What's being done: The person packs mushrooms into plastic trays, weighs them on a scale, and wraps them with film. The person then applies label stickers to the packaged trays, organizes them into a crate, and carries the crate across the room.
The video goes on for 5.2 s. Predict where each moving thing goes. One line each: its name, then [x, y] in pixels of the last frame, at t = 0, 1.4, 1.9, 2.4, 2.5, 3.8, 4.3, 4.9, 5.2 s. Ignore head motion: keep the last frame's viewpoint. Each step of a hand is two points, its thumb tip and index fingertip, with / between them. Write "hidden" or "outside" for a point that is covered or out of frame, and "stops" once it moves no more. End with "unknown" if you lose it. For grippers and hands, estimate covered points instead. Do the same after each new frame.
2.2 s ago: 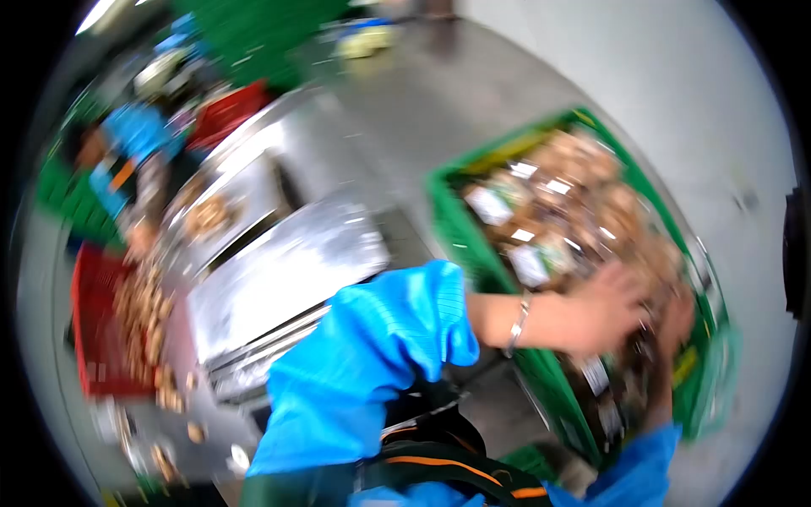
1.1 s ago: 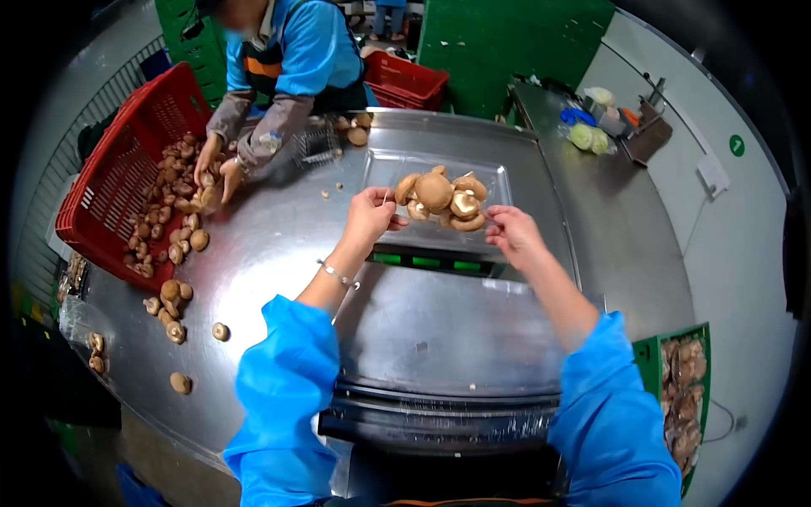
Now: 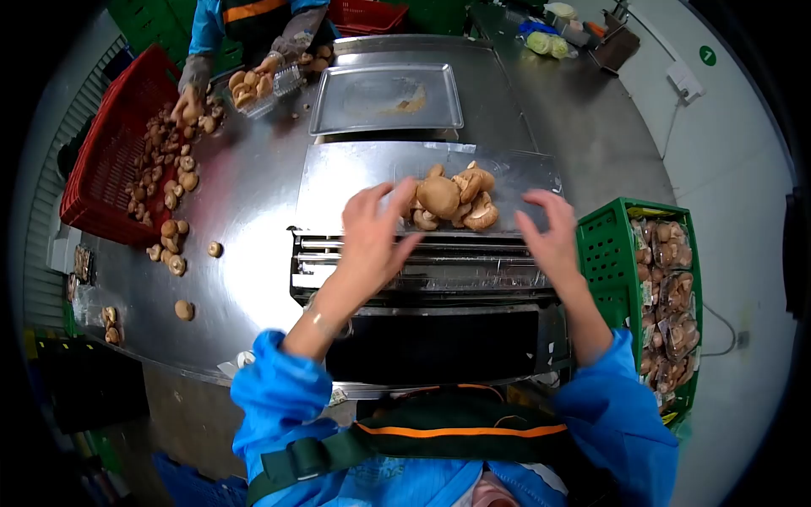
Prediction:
clear plastic tray of mushrooms: [450, 199] [451, 217] [446, 346] [449, 385] [469, 389] [692, 367] [708, 370] [687, 367] [680, 352]
left hand: [409, 231]/[404, 187] [394, 162]/[412, 184] [365, 321]/[374, 331] [421, 382]/[414, 388] [453, 381]/[447, 381] [673, 338]/[689, 337] [675, 341]/[693, 337] [671, 340]/[685, 340] [670, 348]/[685, 345]
right hand: [520, 216]/[528, 206] [505, 174]/[481, 193] [516, 331]/[505, 329] [473, 385]/[466, 374] [483, 387]/[471, 373] [683, 372]/[696, 359] [687, 386]/[712, 375] [686, 360]/[695, 358] [678, 349]/[687, 353]

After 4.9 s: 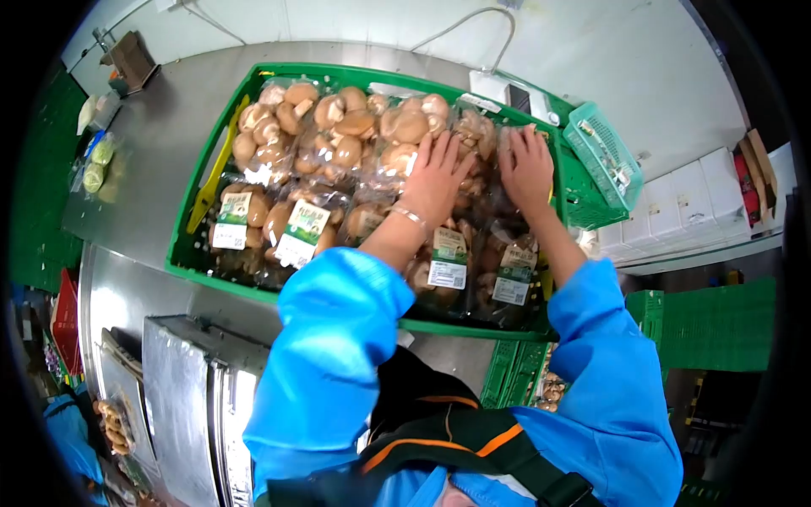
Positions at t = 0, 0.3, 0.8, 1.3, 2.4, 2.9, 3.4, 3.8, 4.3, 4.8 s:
clear plastic tray of mushrooms: [520, 165] [488, 170] hidden hidden hidden hidden hidden hidden hidden hidden
clear plastic tray of mushrooms: [114, 426] [114, 426] [114, 426] [141, 455] outside [206, 488] outside outside outside [214, 239]
left hand: [455, 186]/[471, 152] [439, 282]/[449, 256] outside outside unknown
right hand: [508, 154]/[516, 133] [478, 173]/[498, 147] [126, 445]/[125, 430] [143, 443]/[137, 434] [128, 493]/[131, 500] [169, 462]/[185, 456] [309, 498]/[311, 482] [340, 456]/[359, 469] outside/[362, 501] [230, 186]/[232, 201]

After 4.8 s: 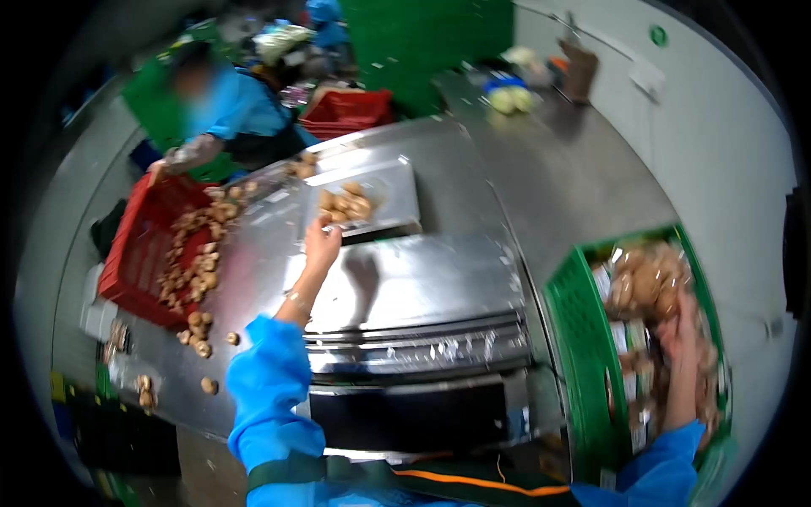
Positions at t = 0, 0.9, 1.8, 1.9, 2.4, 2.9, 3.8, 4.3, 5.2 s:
clear plastic tray of mushrooms: [644, 281] [620, 299] [620, 299] [620, 299] [620, 299] [620, 299] [620, 299] [620, 299] hidden
clear plastic tray of mushrooms: [346, 203] [371, 215] [401, 304] [401, 304] [399, 306] [371, 398] [422, 476] [624, 403] [650, 307]
left hand: [336, 226]/[327, 216] [330, 232]/[324, 235] [326, 368]/[319, 377] [294, 397]/[285, 410] [374, 271]/[388, 275] [323, 363]/[356, 361] [380, 458]/[384, 464] [505, 426]/[519, 409] [338, 442]/[337, 430]
right hand: [683, 285]/[668, 286] [496, 314]/[502, 270] [485, 368]/[495, 381] [514, 406]/[526, 422] [423, 271]/[424, 277] [449, 346]/[435, 368] [451, 471]/[455, 463] [659, 406]/[646, 383] [617, 315]/[616, 292]

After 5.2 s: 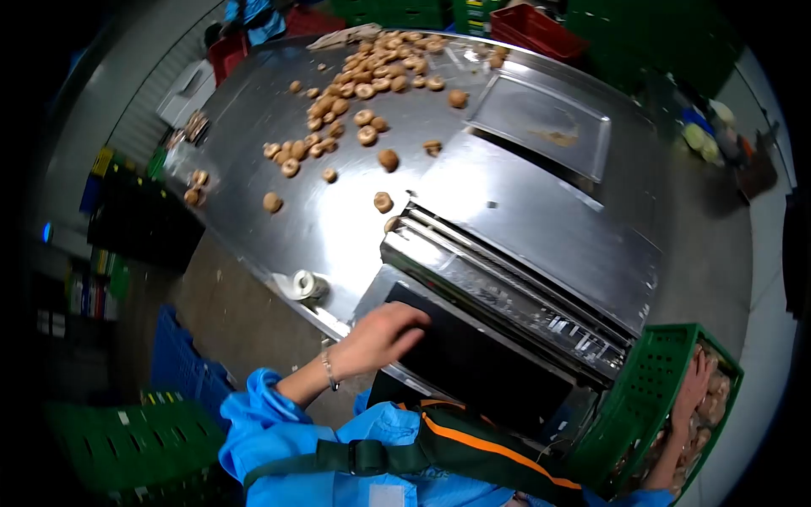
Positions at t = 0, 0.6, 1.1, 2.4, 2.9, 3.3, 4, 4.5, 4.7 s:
clear plastic tray of mushrooms: hidden [435, 54] [435, 54] [435, 78] [382, 105] [375, 108] [370, 108] [433, 62] [501, 74]
bunch of brown mushrooms: [289, 155] [289, 155] [337, 126] [355, 132] [362, 129] [371, 123] [386, 121] hidden hidden
left hand: [419, 336]/[426, 322] [276, 203]/[257, 174] [332, 137]/[324, 111] [340, 124]/[339, 103] [341, 134]/[342, 104] [353, 118]/[357, 104] [360, 131]/[362, 103] [442, 75]/[446, 50] [507, 89]/[520, 73]
right hand: [683, 374]/[694, 355] [453, 156]/[450, 143] [368, 131]/[384, 137] [434, 80]/[455, 67] [392, 98]/[404, 108] [397, 110]/[399, 89] [387, 128]/[393, 126] [453, 85]/[457, 85] [518, 104]/[519, 102]

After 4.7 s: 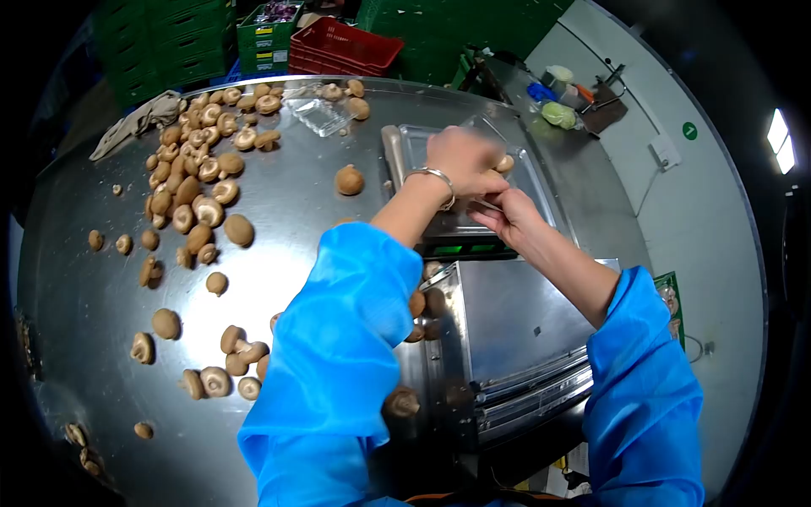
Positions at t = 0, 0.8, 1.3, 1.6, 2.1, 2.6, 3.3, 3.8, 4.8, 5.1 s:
clear plastic tray of mushrooms: [475, 162] [467, 162] [459, 175] [459, 175] [459, 175] [459, 175] [459, 175] [459, 175] [459, 175] [472, 148]
brown mushroom: hidden hidden hidden hidden [300, 220] [385, 211] [352, 173] hidden hidden hidden
left hand: [503, 193]/[495, 152] [456, 184]/[473, 159] [351, 207]/[349, 181] [339, 204]/[332, 198] [306, 206]/[303, 193] [386, 201]/[384, 201] [348, 152]/[346, 160] [480, 112]/[456, 85] [424, 101]/[408, 83] [434, 153]/[422, 129]
right hand: [489, 195]/[480, 187] [476, 215]/[496, 196] [500, 191]/[514, 161] [572, 182]/[567, 171] [586, 238]/[578, 233] [576, 215]/[570, 211] [573, 215]/[570, 220] [565, 244]/[566, 248] [516, 124]/[513, 133] [506, 158]/[500, 158]

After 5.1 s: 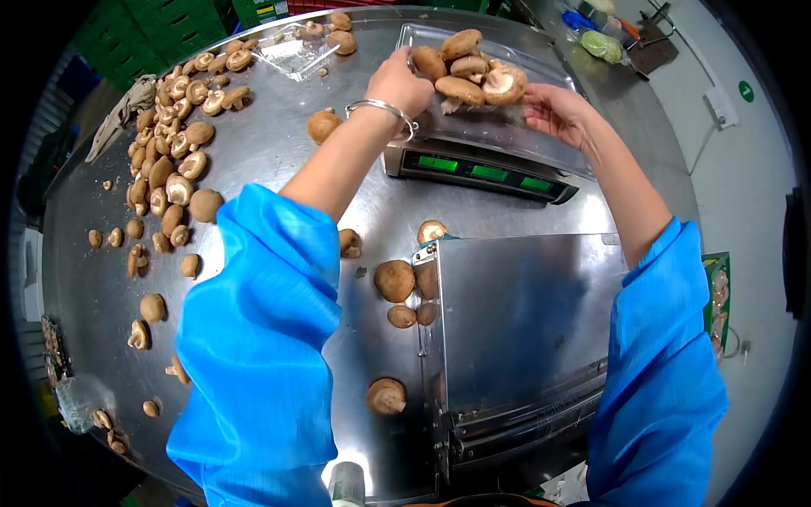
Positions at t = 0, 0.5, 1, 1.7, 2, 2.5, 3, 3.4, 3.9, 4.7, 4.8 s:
clear plastic tray of mushrooms: [466, 76] [617, 297] [602, 304] [602, 304] [599, 315] [620, 437] [557, 444] [514, 479] [506, 478] [720, 393] [711, 376]
left hand: [421, 88]/[407, 59] [573, 327]/[591, 280] [550, 459]/[526, 467] unknown
right hand: [528, 91]/[520, 92] [651, 322]/[645, 302] [661, 374]/[669, 366] unknown

